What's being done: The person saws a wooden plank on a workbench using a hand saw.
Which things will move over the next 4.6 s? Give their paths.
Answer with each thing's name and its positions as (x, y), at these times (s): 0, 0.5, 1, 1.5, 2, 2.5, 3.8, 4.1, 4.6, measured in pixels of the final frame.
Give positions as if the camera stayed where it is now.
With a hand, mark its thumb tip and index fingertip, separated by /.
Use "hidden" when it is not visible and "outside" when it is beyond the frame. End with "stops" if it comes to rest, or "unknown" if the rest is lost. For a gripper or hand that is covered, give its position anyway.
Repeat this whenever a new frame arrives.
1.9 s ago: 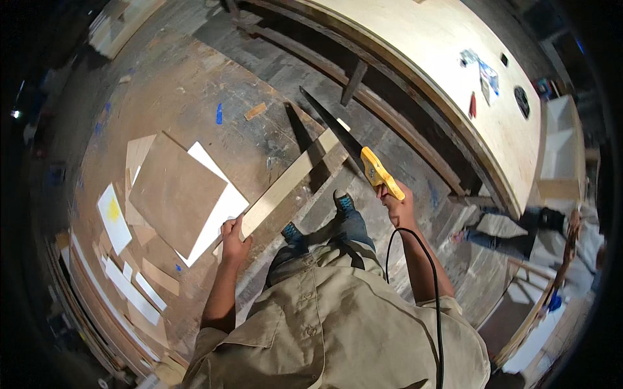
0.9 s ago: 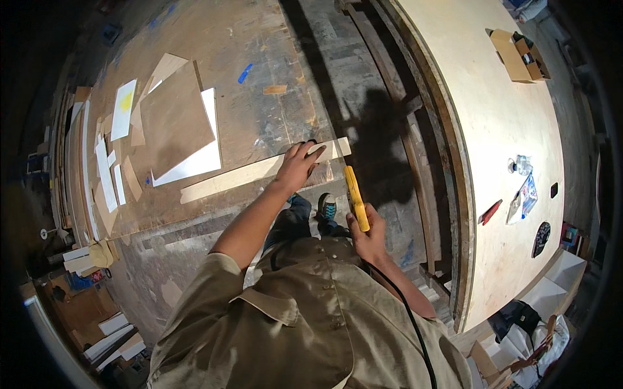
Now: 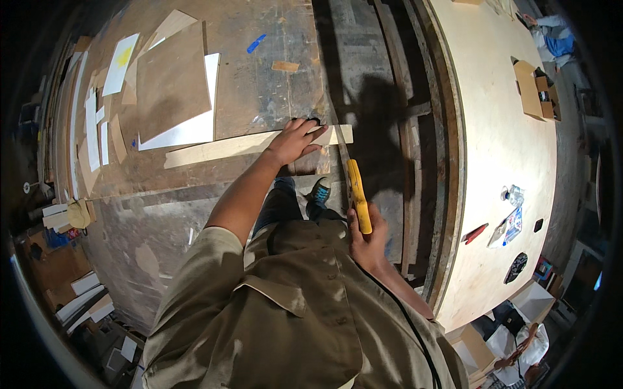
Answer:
hand saw with yellow handle: (350, 162) (351, 161) (350, 163) (350, 168) (346, 178) (361, 177) (350, 171) (350, 174) (343, 144)
left hand: (318, 148)/(327, 127) (318, 149)/(327, 129) (321, 147)/(321, 124) (320, 146)/(322, 125) (320, 144)/(325, 125) (322, 145)/(324, 122) (317, 147)/(314, 136) (316, 147)/(315, 134) (318, 146)/(325, 129)
right hand: (350, 210)/(356, 215) (349, 211)/(355, 215) (348, 214)/(353, 215) (347, 220)/(351, 222) (347, 229)/(352, 231) (356, 228)/(359, 231) (345, 221)/(351, 222) (344, 225)/(350, 228) (340, 191)/(347, 191)

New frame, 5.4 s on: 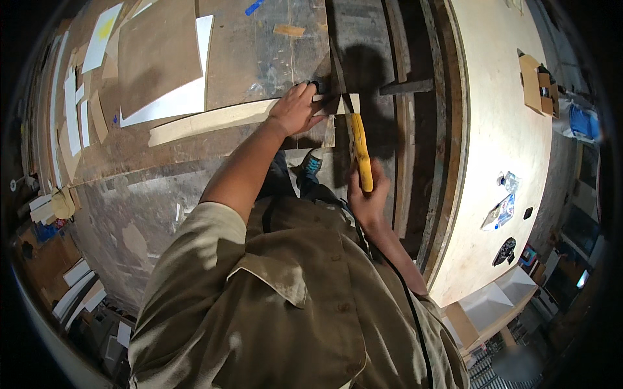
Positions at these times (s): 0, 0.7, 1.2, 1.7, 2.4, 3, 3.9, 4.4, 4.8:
hand saw with yellow handle: (354, 117) (363, 143) (358, 117) (362, 141) (364, 135) (361, 122) (365, 134) (359, 128) (361, 140)
left hand: (320, 118)/(318, 105) (318, 116)/(320, 101) (321, 117)/(313, 108) (320, 117)/(311, 107) (320, 118)/(319, 104) (322, 116)/(332, 96) (321, 116)/(333, 95) stops
right hand: (352, 170)/(357, 170) (359, 199)/(363, 195) (356, 176)/(359, 173) (358, 196)/(362, 194) (365, 186)/(368, 179) (358, 178)/(362, 174) (365, 188)/(368, 185) (356, 184)/(361, 181) (356, 195)/(363, 192)

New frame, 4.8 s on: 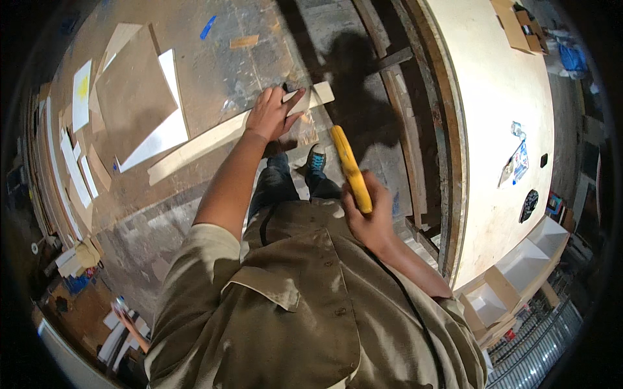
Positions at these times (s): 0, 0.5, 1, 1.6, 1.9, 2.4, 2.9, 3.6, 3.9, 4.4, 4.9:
hand saw with yellow handle: (336, 129) (339, 121) (334, 112) (331, 105) (330, 127) (341, 132) (338, 122) (338, 117) (338, 123) (329, 101) (342, 125)
left hand: (297, 113)/(306, 87) (299, 113)/(304, 91) (303, 115)/(302, 96) (301, 114)/(296, 101) (300, 112)/(295, 101) (300, 113)/(298, 98) (298, 115)/(293, 104) (301, 116)/(303, 96) (299, 116)/(302, 96) (305, 116)/(300, 102) (300, 118)/(295, 105)
right hand: (344, 187)/(350, 182) (351, 181)/(353, 176) (347, 167)/(350, 163) (355, 159)/(358, 153) (358, 192)/(362, 186) (355, 195)/(361, 192) (355, 178)/(357, 175) (348, 178)/(353, 171) (350, 182)/(355, 176) (348, 157)/(352, 149) (354, 183)/(356, 173)

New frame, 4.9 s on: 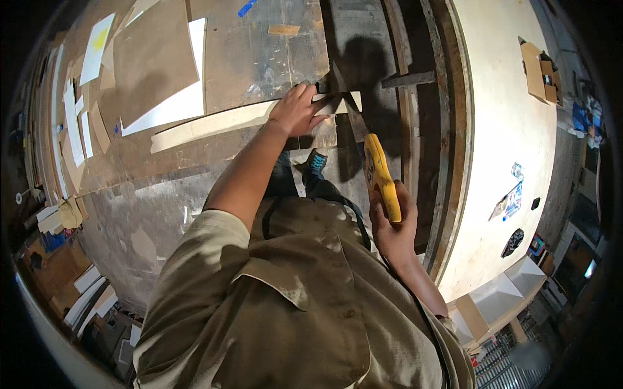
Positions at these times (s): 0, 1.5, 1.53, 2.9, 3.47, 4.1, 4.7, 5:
hand saw with yellow handle: (370, 138) (368, 132) (366, 121) (370, 136) (367, 113) (371, 131) (368, 131) (364, 117)
left hand: (321, 119)/(319, 105) (323, 120)/(312, 112) (324, 119)/(314, 110) (324, 116)/(327, 100) (326, 117)/(328, 101) (323, 117)/(325, 100) (321, 117)/(322, 102) (322, 117)/(330, 99)
right hand: (371, 196)/(374, 186) (371, 188)/(375, 182) (369, 182)/(374, 176) (372, 197)/(376, 190) (370, 168)/(374, 165) (378, 185)/(382, 180) (370, 193)/(375, 188) (365, 172)/(371, 166)

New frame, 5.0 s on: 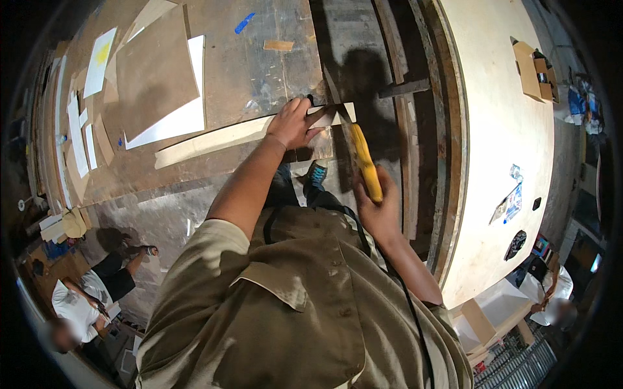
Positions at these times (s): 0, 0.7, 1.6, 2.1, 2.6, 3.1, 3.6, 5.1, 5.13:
hand saw with yellow handle: (354, 127) (357, 130) (368, 151) (359, 118) (361, 131) (366, 150) (352, 120) (363, 156) (362, 158)
left hand: (317, 129)/(324, 110) (320, 129)/(319, 112) (316, 133)/(309, 121) (320, 129)/(314, 119) (317, 133)/(310, 121) (319, 130)/(312, 118) (319, 129)/(324, 109) (314, 129)/(324, 104) (313, 128)/(323, 103)
right hand: (358, 181)/(363, 175) (364, 185)/(368, 183) (372, 201)/(377, 191) (367, 173)/(373, 165) (371, 186)/(374, 179) (373, 203)/(377, 194) (351, 174)/(358, 166) (362, 212)/(366, 215) (362, 213)/(365, 214)

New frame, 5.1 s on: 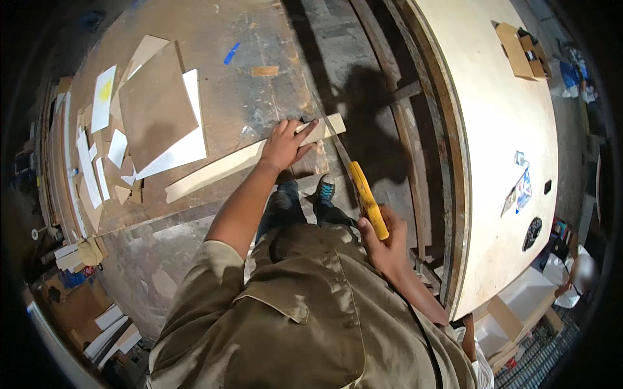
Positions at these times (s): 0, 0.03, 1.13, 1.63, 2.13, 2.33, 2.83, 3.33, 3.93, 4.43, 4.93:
hand saw with yellow handle: (354, 165) (354, 167) (342, 149) (348, 166) (339, 134) (352, 171) (348, 151) (336, 136) (352, 167) (353, 177) (347, 163)
left hand: (310, 146)/(317, 120) (309, 145)/(315, 119) (309, 142)/(319, 119) (305, 142)/(309, 126) (309, 141)/(307, 128) (305, 141)/(302, 130) (306, 139)/(299, 132) (309, 142)/(307, 127) (308, 139)/(316, 119) (309, 139)/(308, 124) (304, 141)/(308, 126)
right hand: (358, 220)/(364, 223) (359, 221)/(363, 221) (358, 199)/(364, 170) (361, 209)/(365, 178) (355, 182)/(360, 155) (366, 215)/(371, 185) (365, 202)/(367, 172) (353, 188)/(357, 160) (368, 218)/(374, 187) (367, 225)/(375, 197) (361, 208)/(365, 178)

